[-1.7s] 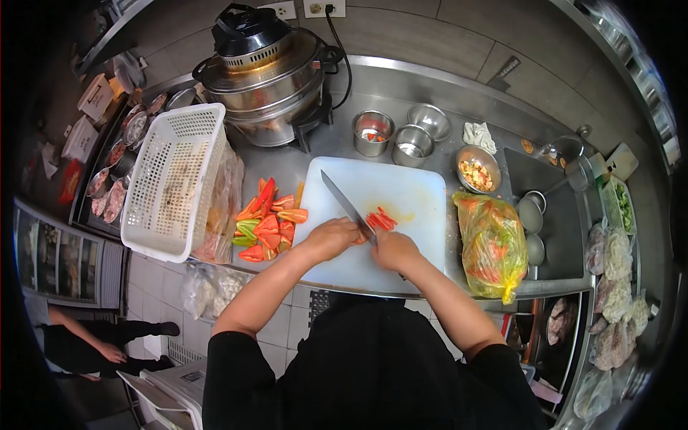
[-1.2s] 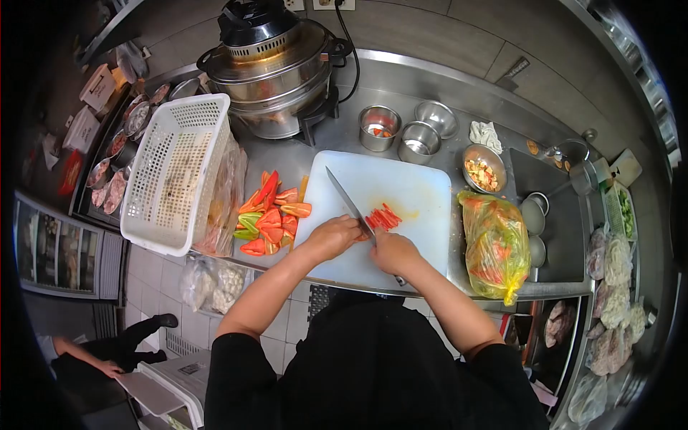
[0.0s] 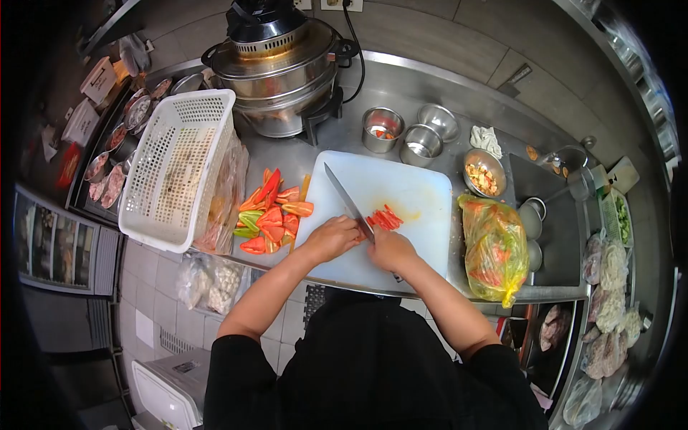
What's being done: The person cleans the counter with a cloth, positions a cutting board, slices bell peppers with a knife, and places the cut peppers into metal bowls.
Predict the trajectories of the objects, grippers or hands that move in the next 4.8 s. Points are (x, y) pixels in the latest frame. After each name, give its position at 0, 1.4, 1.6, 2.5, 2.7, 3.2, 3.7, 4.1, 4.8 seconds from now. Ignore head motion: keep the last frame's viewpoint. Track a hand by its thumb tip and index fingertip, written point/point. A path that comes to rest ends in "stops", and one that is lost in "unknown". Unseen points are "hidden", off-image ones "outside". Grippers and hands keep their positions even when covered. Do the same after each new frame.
steel cleaver: (350, 204) (348, 205) (348, 205) (345, 206) (347, 208) (356, 206) (363, 205) (432, 219) (402, 247)
left hand: (357, 242)/(359, 236) (347, 240)/(350, 233) (346, 236)/(349, 234) (349, 235)/(352, 234) (348, 236)/(352, 234) (352, 236)/(353, 234) (354, 206)/(371, 209) (349, 228)/(345, 234) (387, 225)/(367, 216)
right hand: (373, 243)/(376, 234) (369, 245)/(372, 234) (368, 243)/(372, 232) (368, 247)/(373, 238) (368, 248)/(373, 238) (374, 237)/(376, 229) (384, 241)/(382, 239) (440, 257)/(440, 257) (420, 279)/(417, 278)

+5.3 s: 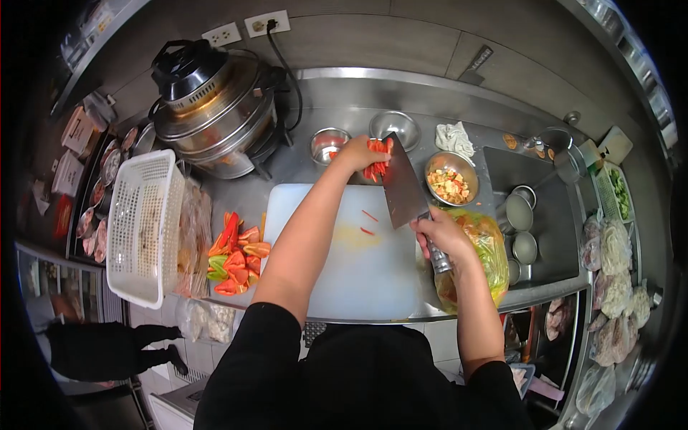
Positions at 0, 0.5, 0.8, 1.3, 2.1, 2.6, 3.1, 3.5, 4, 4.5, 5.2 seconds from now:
steel cleaver: (405, 187) (414, 237) (416, 261) (393, 261) (373, 254) (375, 254) (374, 255) (347, 268) (339, 264) (377, 259) (374, 259)
orange-red pepper piece: hidden hidden (229, 230) (229, 230) (229, 230) (226, 236) (315, 261) (319, 263) (318, 273) (316, 279) (316, 279)
left hand: (386, 154)/(373, 150) (383, 149)/(380, 146) (371, 219)/(374, 210) (365, 230)/(367, 225) (273, 225)/(269, 217) (229, 239)/(229, 237) (308, 260)/(304, 249) (314, 254)/(312, 249) (313, 260)/(312, 256) (318, 234)/(315, 219) (313, 246)/(317, 238)
right hand: (412, 221)/(413, 221) (420, 280)/(420, 280) (420, 303)/(420, 301) (402, 301)/(402, 300) (389, 291)/(392, 288) (390, 293)/(394, 289) (388, 295)/(395, 289) (378, 304)/(385, 296) (371, 299)/(374, 287) (395, 298)/(402, 291) (395, 298)/(402, 291)

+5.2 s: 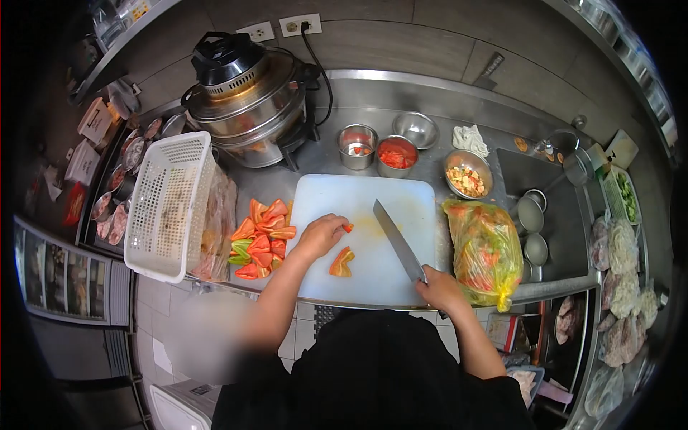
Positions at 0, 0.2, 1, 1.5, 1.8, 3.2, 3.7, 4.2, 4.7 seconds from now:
steel cleaver: (399, 243) (383, 241) (393, 232) (400, 240) (392, 239) (399, 223) (415, 236) stops
orange-red pepper piece: (342, 262) (342, 262) (342, 262) (342, 262) (342, 262) (342, 262) (342, 262) (342, 262) (341, 248)
left hand: (340, 229)/(345, 222) (341, 229)/(344, 224) (346, 217)/(356, 204) (352, 224)/(359, 215) (352, 223)/(356, 218) (350, 227)/(356, 215) (358, 182)/(357, 174) (344, 245)/(339, 233) (337, 250)/(332, 238)
right hand: (418, 280)/(424, 274) (410, 276)/(414, 270) (417, 269)/(425, 264) (418, 276)/(426, 270) (419, 275)/(423, 269) (419, 263)/(420, 260) (428, 273)/(430, 271) stops

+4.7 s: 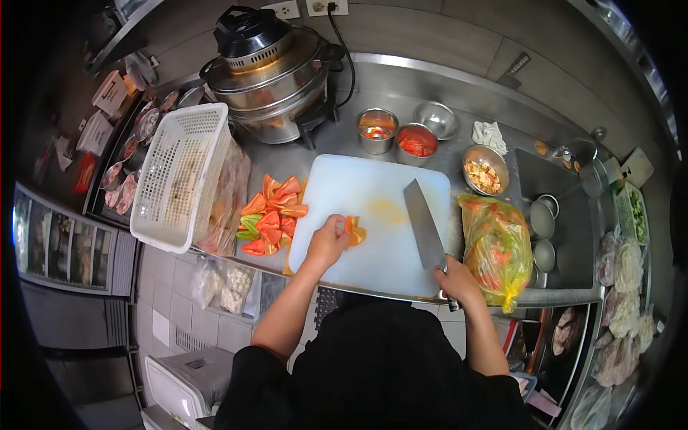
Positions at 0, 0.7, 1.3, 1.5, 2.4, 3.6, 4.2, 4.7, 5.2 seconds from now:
steel cleaver: (426, 228) (384, 249) (382, 245) (383, 245) (398, 230) (381, 242) (373, 249) (371, 247) (424, 236)
orange-red pepper piece: (353, 231) (357, 234) (361, 231) (361, 229) (355, 237) (358, 228) (355, 228) (366, 221) (373, 222)
left hand: (348, 232)/(344, 220) (349, 236)/(350, 225) (350, 234)/(350, 226) (350, 233)/(350, 225) (345, 231)/(347, 222) (343, 230)/(344, 225) (348, 235)/(340, 234) (340, 240)/(337, 237) (371, 210)/(376, 206)
right hand: (437, 267)/(440, 264) (420, 286)/(421, 272) (418, 284)/(419, 271) (419, 283)/(421, 270) (425, 276)/(429, 264) (414, 285)/(420, 274) (405, 287)/(409, 276) (405, 285)/(407, 271) (438, 284)/(444, 275)

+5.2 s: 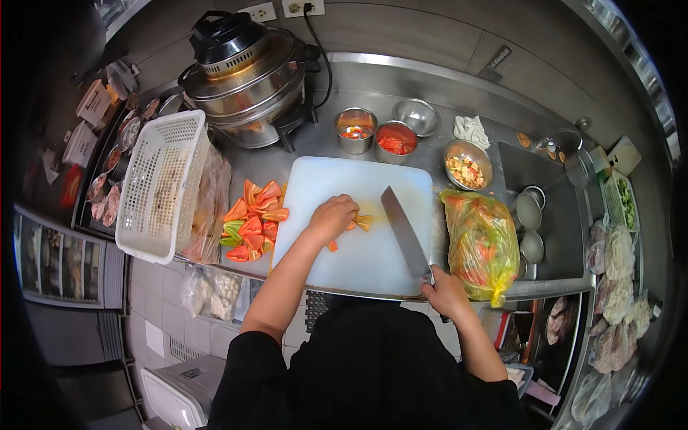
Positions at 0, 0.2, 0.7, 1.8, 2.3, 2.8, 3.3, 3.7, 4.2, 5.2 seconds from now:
steel cleaver: (406, 234) (402, 238) (384, 239) (408, 240) (377, 222) (409, 190) (388, 218) stops
orange-red pepper piece: (355, 223) (357, 222) (354, 228) (358, 233) (365, 181) (334, 137) stops
small steel bowl: (355, 129) (355, 129) (355, 129) (355, 129) (355, 129) (355, 129) (355, 129) (332, 133) stops
left hand: (351, 211)/(356, 207) (352, 212)/(354, 211) (348, 217)/(345, 217) (357, 248)/(349, 219) (365, 177)/(357, 164) (358, 100)/(355, 99) (365, 142)/(364, 140) (372, 139)/(372, 139) (341, 147)/(331, 146) (267, 176)/(269, 168)
right hand: (423, 282)/(429, 273) (422, 282)/(429, 274) (405, 278)/(414, 270) (418, 283)/(419, 281) (385, 261)/(386, 256) (415, 240)/(415, 237) (396, 261)/(397, 258) stops

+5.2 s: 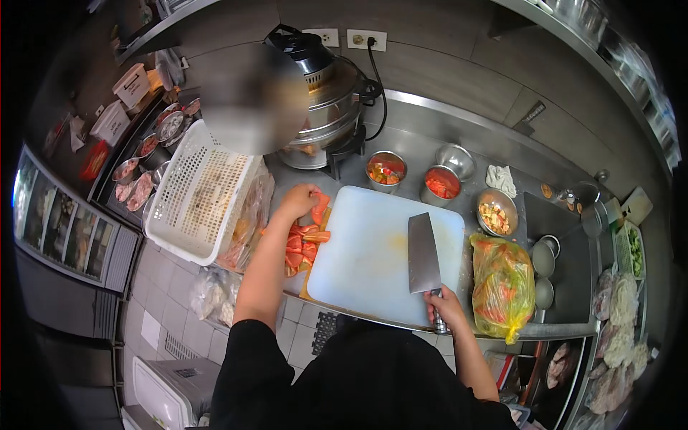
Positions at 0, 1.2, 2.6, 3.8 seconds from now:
steel cleaver: (424, 256) (412, 275) (441, 267) (367, 268)
red pepper piece: (319, 205) (383, 258) (357, 251) (342, 287)
left hand: (315, 198)/(317, 191) (377, 254)/(373, 258) (395, 249)/(396, 244) (338, 279)/(329, 279)
right hand: (426, 295)/(428, 292) (430, 314)/(436, 308) (444, 304)/(451, 303) (388, 298)/(393, 295)

